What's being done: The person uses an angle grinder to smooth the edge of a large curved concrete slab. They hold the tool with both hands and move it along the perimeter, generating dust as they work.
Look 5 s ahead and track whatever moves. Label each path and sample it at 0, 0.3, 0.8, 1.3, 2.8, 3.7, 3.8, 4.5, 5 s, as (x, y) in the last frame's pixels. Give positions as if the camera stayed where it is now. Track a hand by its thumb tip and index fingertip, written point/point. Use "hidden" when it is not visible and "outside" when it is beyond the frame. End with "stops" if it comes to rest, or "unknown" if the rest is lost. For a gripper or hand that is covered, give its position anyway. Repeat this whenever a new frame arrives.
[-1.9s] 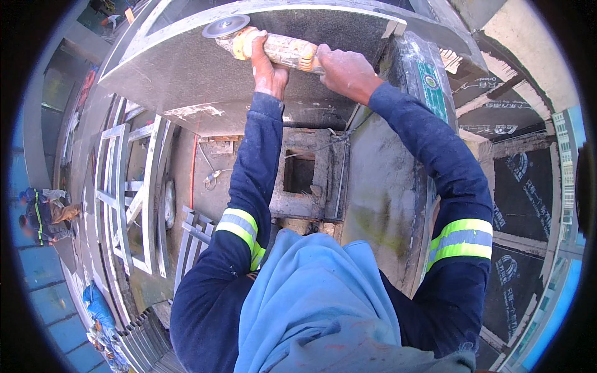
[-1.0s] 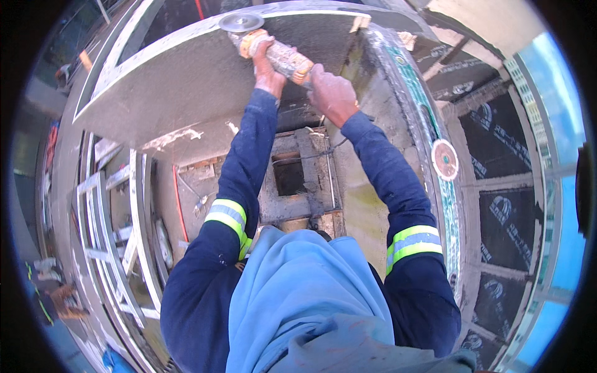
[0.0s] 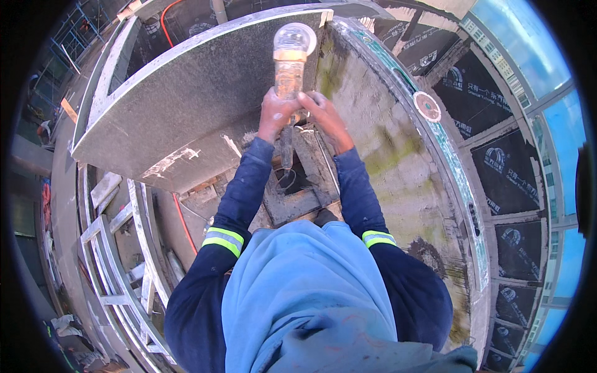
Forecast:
orange and grey corded angle grinder: (289, 75) (320, 73) (338, 77) (357, 44) (349, 32) stops
left hand: (302, 98)/(292, 92) (327, 106)/(301, 91) (356, 119)/(346, 117) (378, 68)/(373, 73) (362, 39)/(358, 43) (359, 37)/(356, 41) stops
right hand: (301, 98)/(304, 97) (309, 80)/(311, 77) (332, 66)/(327, 68) (346, 28)/(344, 32) (341, 15)/(341, 21) (338, 15)/(337, 21) stops

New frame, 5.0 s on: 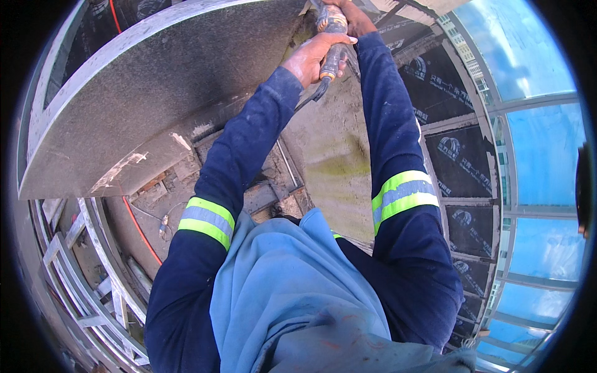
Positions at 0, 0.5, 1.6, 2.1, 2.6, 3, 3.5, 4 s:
orange and grey corded angle grinder: (334, 25) (334, 26) (324, 28) (326, 25) (325, 24) (326, 24) (324, 25) (318, 27)
left hand: (356, 42)/(347, 42) (355, 42)/(346, 44) (347, 46)/(338, 47) (348, 44)/(339, 45) (346, 43)/(338, 44) (346, 43)/(338, 43) (344, 44)/(336, 45) (340, 46)/(332, 48)
right hand: (321, 2)/(319, 8) (321, 2)/(318, 8) (317, 3)/(312, 10) (316, 1)/(312, 7) (315, 1)/(310, 9) (316, 1)/(311, 9) (315, 2)/(308, 10) (311, 3)/(305, 12)

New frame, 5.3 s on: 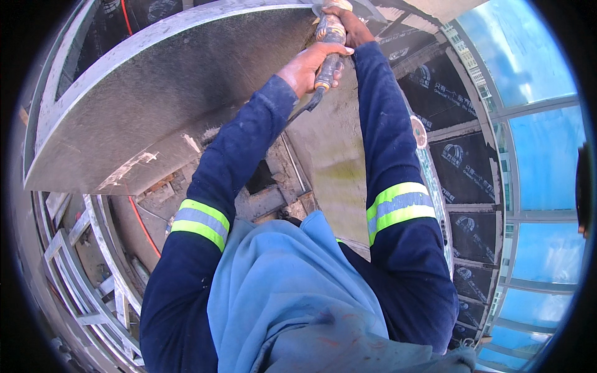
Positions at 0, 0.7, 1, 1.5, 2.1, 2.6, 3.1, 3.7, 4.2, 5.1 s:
orange and grey corded angle grinder: (331, 34) (330, 34) (328, 33) (329, 33) (324, 35) (325, 33) (322, 34) (319, 34) (319, 38) (324, 35)
left hand: (349, 52)/(345, 52) (349, 52)/(342, 51) (348, 52)/(341, 51) (347, 52)/(339, 53) (343, 54)/(337, 55) (342, 52)/(337, 52) (342, 51)/(335, 51) (338, 53)/(333, 54) (337, 57)/(332, 57) (339, 53)/(336, 54)

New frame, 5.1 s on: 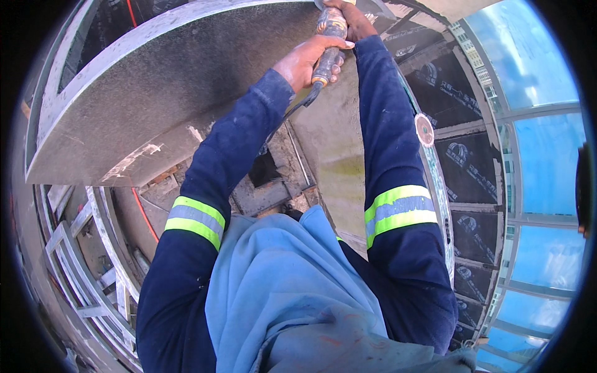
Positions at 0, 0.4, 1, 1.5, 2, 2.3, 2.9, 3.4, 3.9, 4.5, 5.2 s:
orange and grey corded angle grinder: (332, 27) (328, 28) (323, 29) (323, 30) (318, 32) (322, 29) (316, 33) (315, 33) (313, 33) (308, 59) (303, 141)
left hand: (347, 45)/(345, 47) (347, 46)/(342, 47) (341, 47)/(340, 49) (339, 49)/(339, 50) (338, 51)/(334, 52) (340, 49)/(333, 51) (334, 52)/(329, 54) (335, 53)/(327, 56) (332, 52)/(325, 55) (321, 92)/(316, 92) (315, 190)/(306, 179)
right hand: (322, 4)/(319, 12) (321, 2)/(317, 11) (316, 5)/(313, 14) (316, 5)/(314, 14) (313, 6)/(312, 15) (317, 5)/(314, 13) (311, 7)/(309, 16) (310, 7)/(307, 17) (307, 7)/(305, 15) (309, 26)/(307, 30) (299, 126)/(294, 125)

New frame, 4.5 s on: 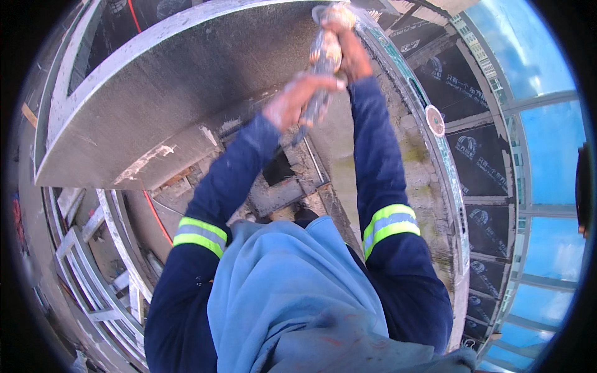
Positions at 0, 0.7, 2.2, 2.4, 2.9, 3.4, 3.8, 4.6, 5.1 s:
orange and grey corded angle grinder: (326, 56) (322, 137) (289, 89) (282, 104) (305, 68) (335, 33) (340, 30) (324, 30) (324, 30)
left hand: (341, 87)/(335, 88) (334, 185)/(324, 176) (274, 147)/(275, 145) (269, 154)/(270, 154) (297, 113)/(293, 120) (342, 53)/(336, 61) (350, 45)/(347, 54) (331, 42)/(327, 53) (331, 40)/(328, 50)
right hand: (325, 25)/(322, 29) (318, 122)/(312, 121) (296, 73)/(296, 75) (305, 72)/(304, 78) (319, 42)/(321, 50) (339, 12)/(338, 18) (343, 8)/(341, 14) (328, 9)/(321, 15) (330, 8)/(324, 16)

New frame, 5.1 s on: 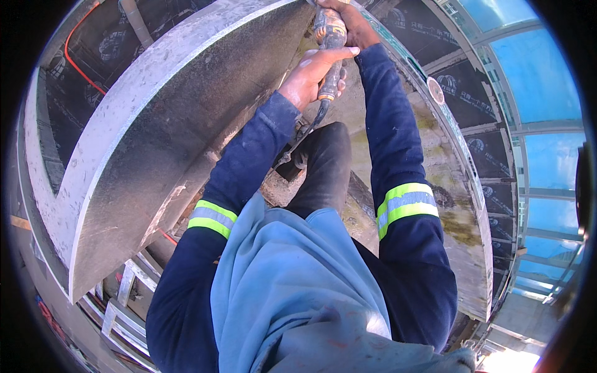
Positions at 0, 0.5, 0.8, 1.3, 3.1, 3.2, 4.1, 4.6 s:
orange and grey corded angle grinder: (330, 33) (331, 33) (330, 32) (328, 30) (337, 86) (361, 53) (373, 88) (364, 99)
left hand: (358, 53)/(348, 59) (356, 53)/(342, 60) (353, 53)/(338, 60) (352, 48)/(339, 57) (341, 49)/(348, 68) (311, 107)/(330, 109) (297, 209)/(300, 213) (304, 214)/(302, 210)

